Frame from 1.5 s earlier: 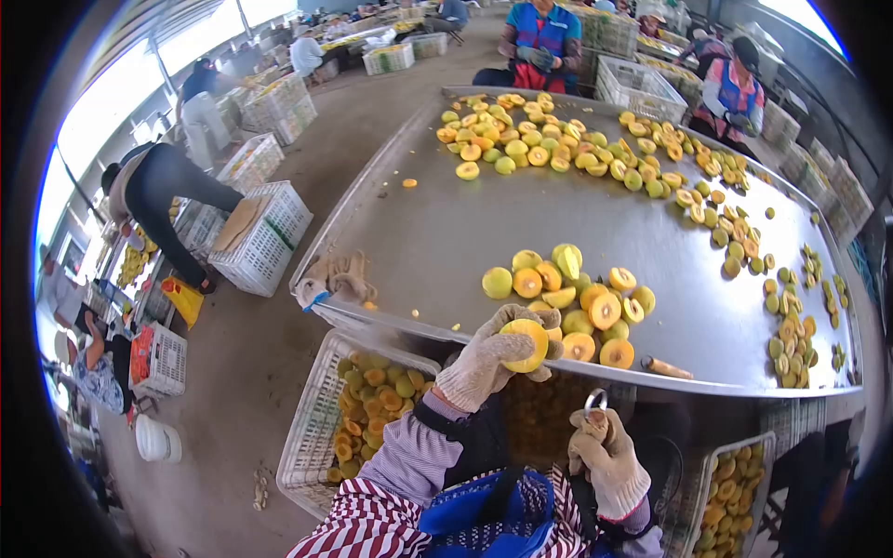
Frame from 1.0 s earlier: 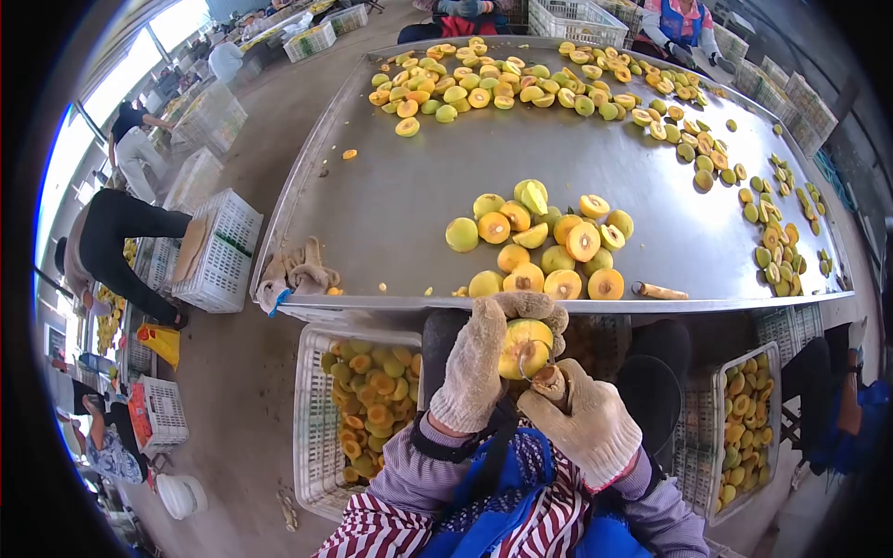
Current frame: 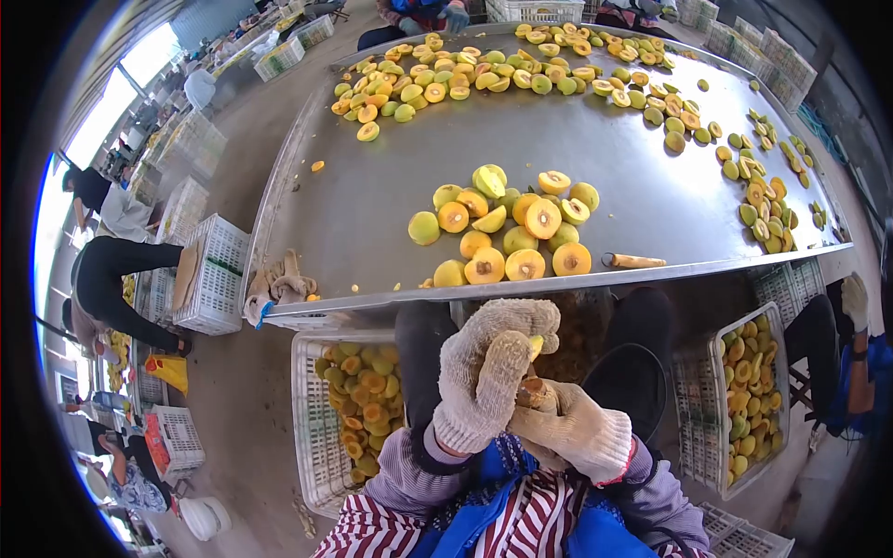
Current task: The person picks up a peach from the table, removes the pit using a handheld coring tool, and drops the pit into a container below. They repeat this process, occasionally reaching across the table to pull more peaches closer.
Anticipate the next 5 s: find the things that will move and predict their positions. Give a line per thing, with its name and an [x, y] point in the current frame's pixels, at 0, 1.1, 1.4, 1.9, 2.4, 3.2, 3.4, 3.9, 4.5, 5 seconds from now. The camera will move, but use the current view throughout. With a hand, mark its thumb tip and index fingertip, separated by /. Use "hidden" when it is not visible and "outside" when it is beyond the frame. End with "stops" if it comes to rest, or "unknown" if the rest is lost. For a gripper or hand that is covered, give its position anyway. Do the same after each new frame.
ring-bladed coring tool with wooden handle: [532, 391] [628, 372] [633, 368] [612, 350] [578, 345] [584, 328] [588, 333] [619, 349] [631, 332] [606, 342]
yellow peach half: [532, 349] [653, 331] [654, 337] [572, 293] hidden hidden hidden hidden hidden hidden
orange-fleshed peach half: [484, 266] [484, 266] [484, 266] [484, 266] [487, 263] [565, 301] [573, 308] [615, 304] [627, 311] [432, 315]
left hand: [512, 332]/[540, 312] [669, 329]/[658, 317] [667, 321]/[663, 322] [562, 244]/[579, 257] [491, 257]/[469, 239] [550, 259]/[566, 254] [564, 268]/[578, 258] [634, 294]/[628, 266] [645, 277]/[647, 280] [432, 277]/[432, 275]
right hand: [504, 412]/[507, 420] [626, 395]/[625, 422] [635, 389]/[630, 414] [603, 388]/[603, 407] [566, 368]/[565, 371] [567, 353]/[579, 341] [569, 357]/[587, 343] [596, 362]/[588, 381] [631, 356]/[626, 385] [600, 366]/[610, 382]

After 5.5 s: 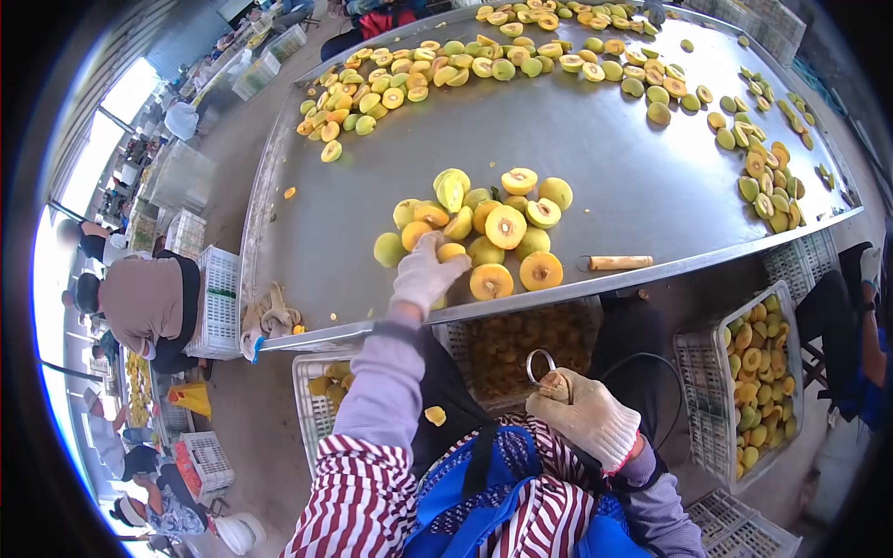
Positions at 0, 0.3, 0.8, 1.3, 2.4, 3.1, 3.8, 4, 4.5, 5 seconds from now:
ring-bladed coring tool with wooden handle: [548, 377] [524, 375] [536, 391] [549, 399] [564, 406] [577, 447] [571, 401] [578, 409] [576, 400] [555, 394]
small orange peach half: [451, 255] [478, 320] [527, 370] [548, 383] [576, 385] [554, 425] [571, 375] [585, 379] [476, 344] hidden
left hand: [461, 261]/[437, 241] [445, 290]/[487, 282] [489, 358]/[524, 316] [512, 359]/[553, 326] [553, 368]/[581, 329] [588, 452]/[608, 397] [564, 320]/[598, 337] [590, 343]/[597, 323] [450, 307]/[465, 304] [508, 384]/[511, 350]
right hand: [533, 400]/[544, 403] [506, 402]/[519, 397] [512, 413]/[526, 395] [519, 420]/[524, 402] [529, 428]/[525, 418] [571, 467]/[540, 476] [564, 435]/[566, 449] [566, 431]/[571, 446] [559, 429]/[567, 437] [515, 424]/[518, 418]

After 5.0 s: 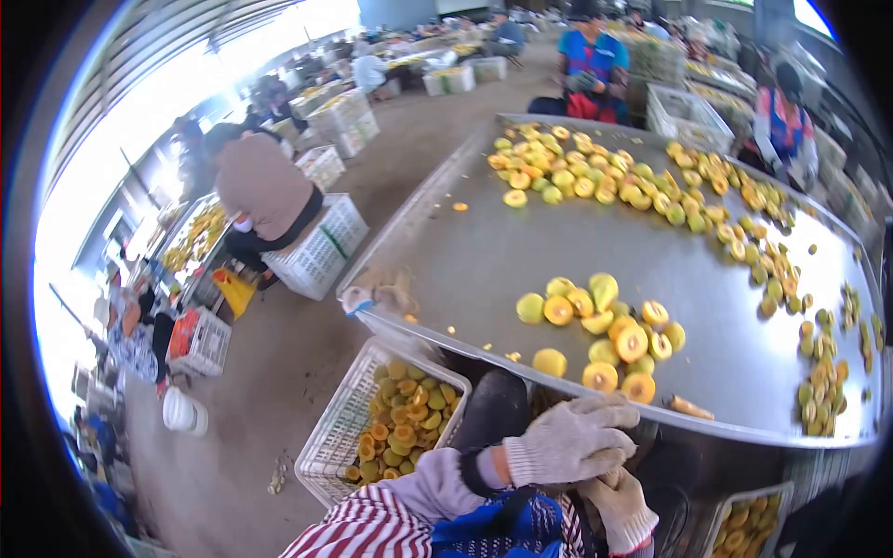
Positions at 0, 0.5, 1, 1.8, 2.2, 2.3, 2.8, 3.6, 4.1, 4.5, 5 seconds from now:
ring-bladed coring tool with wooden handle: [631, 470] [619, 458] [619, 459] [618, 462] [620, 467] [620, 467] [624, 480] [629, 485] [636, 485] [636, 493] [641, 509]
large orange-fleshed peach half: [600, 377] [602, 377] [605, 444] [598, 419] [611, 433] [615, 438] [638, 454] [655, 456] [655, 461] [663, 467] [653, 470]
left hand: [614, 446]/[629, 424] [601, 378]/[598, 353] [596, 467]/[626, 443] [603, 411]/[618, 396] [601, 404]/[623, 397] [605, 407]/[627, 399] [639, 436]/[654, 421] [656, 449]/[669, 428] [663, 442]/[678, 429] [671, 456]/[678, 444] [674, 497]/[689, 474]
right hand: [582, 483]/[584, 482] [601, 465]/[601, 459] [620, 462]/[605, 458] [601, 487]/[609, 471] [599, 487]/[620, 470] [600, 486]/[622, 471] [596, 494]/[605, 488] [604, 491]/[612, 485] [609, 496]/[610, 487] [613, 495]/[612, 494] [631, 522]/[616, 536]

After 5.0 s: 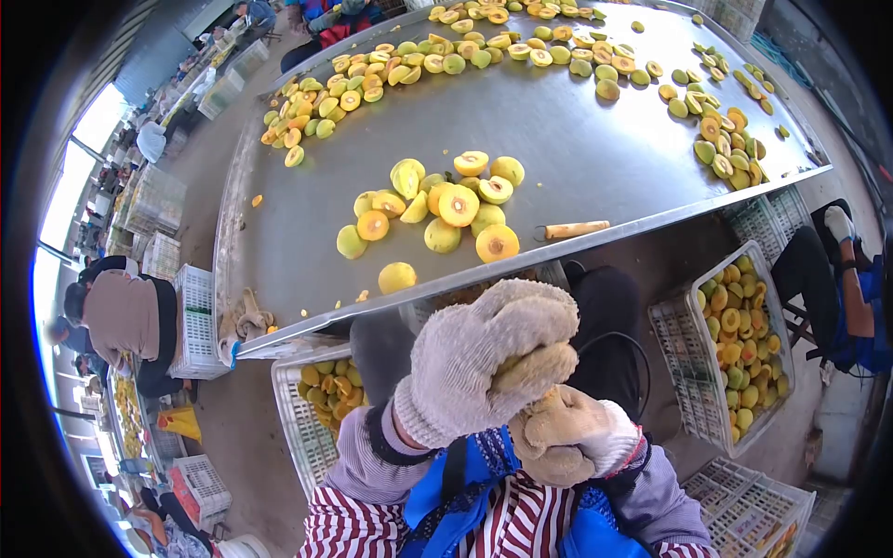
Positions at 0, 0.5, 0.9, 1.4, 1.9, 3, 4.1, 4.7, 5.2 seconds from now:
ring-bladed coring tool with wooden handle: [537, 399] [531, 394] [526, 377] [529, 368] [498, 349] [504, 341] [540, 351] [548, 379] [531, 387]
large orange-fleshed peach half: [522, 341] [513, 349] [532, 342] [463, 329] hidden hidden hidden hidden hidden
yellow-green peach half: [442, 234] [442, 234] [442, 234] [442, 234] [441, 236] [478, 325] [533, 321] [534, 332] hidden
left hand: [565, 368]/[563, 328] [550, 358]/[559, 329] [503, 299]/[542, 297] [424, 282]/[468, 286] [447, 251]/[419, 229] [437, 291]/[480, 277] [526, 271]/[544, 278] [582, 335]/[580, 317] [565, 340]/[568, 332]
right hand: [530, 425]/[531, 445] [531, 426]/[522, 441] [535, 407]/[515, 418] [528, 408]/[528, 422] [485, 379]/[501, 385] [482, 366]/[507, 350] [509, 375]/[505, 376] [523, 410]/[529, 423] [528, 421]/[510, 426]

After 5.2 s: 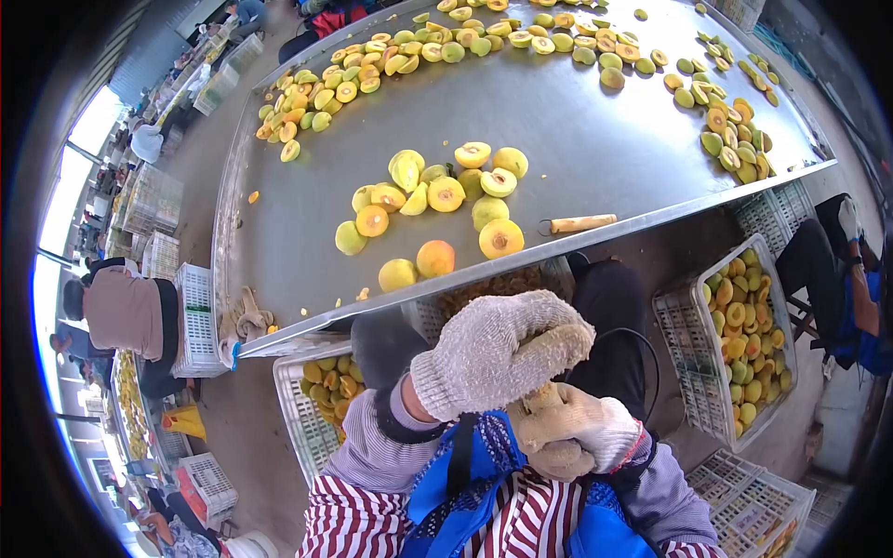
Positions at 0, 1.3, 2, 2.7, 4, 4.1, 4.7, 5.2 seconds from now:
ring-bladed coring tool with wooden handle: [540, 396] [509, 353] [513, 341] [533, 360] [547, 413] [542, 407] [516, 377] [506, 370]
red-blushed peach half: [435, 258] [434, 251] [485, 309] [518, 326] hidden hidden hidden hidden
yellow peach half: [398, 275] [398, 275] [398, 275] [398, 275] [398, 275] [398, 275] [398, 275] [410, 248]
left hand: [577, 352]/[580, 342] [447, 258]/[425, 235] [437, 255]/[511, 271] [476, 317]/[526, 270] [560, 381]/[575, 327] [556, 421]/[579, 345] [329, 313]/[335, 304] [407, 249]/[408, 236]
right hand: [537, 433]/[518, 436] [492, 382]/[503, 380] [496, 365]/[510, 351] [506, 391]/[517, 385] [530, 444]/[512, 444] [530, 450]/[498, 443] [496, 410]/[511, 411] [488, 391]/[504, 384]

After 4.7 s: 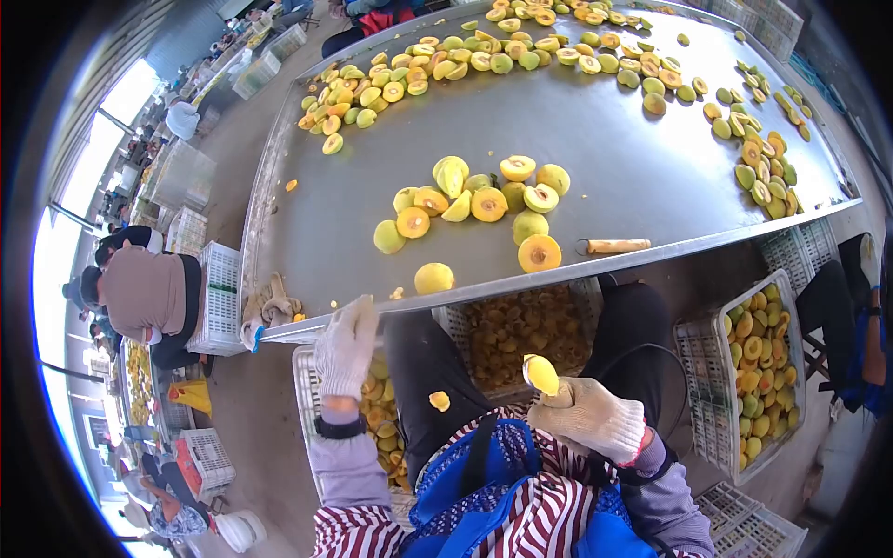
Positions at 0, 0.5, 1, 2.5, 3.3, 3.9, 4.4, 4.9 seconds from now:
ring-bladed coring tool with wooden handle: [547, 388] [537, 381] [545, 365] hidden [571, 413] [521, 370] hidden hidden
yellow peach half: [434, 279] [450, 253] [472, 291] [561, 398] [556, 309] hidden hidden hidden
left hand: [366, 309]/[372, 300] [448, 254]/[449, 241] [451, 265]/[483, 249] [607, 404]/[627, 354] [528, 265]/[557, 258] [407, 256]/[386, 218] unknown
right hand: [525, 418]/[538, 421] [518, 399]/[532, 395] [529, 390]/[546, 378] [568, 450]/[553, 452] [558, 454]/[553, 456] [506, 403]/[515, 407] unknown

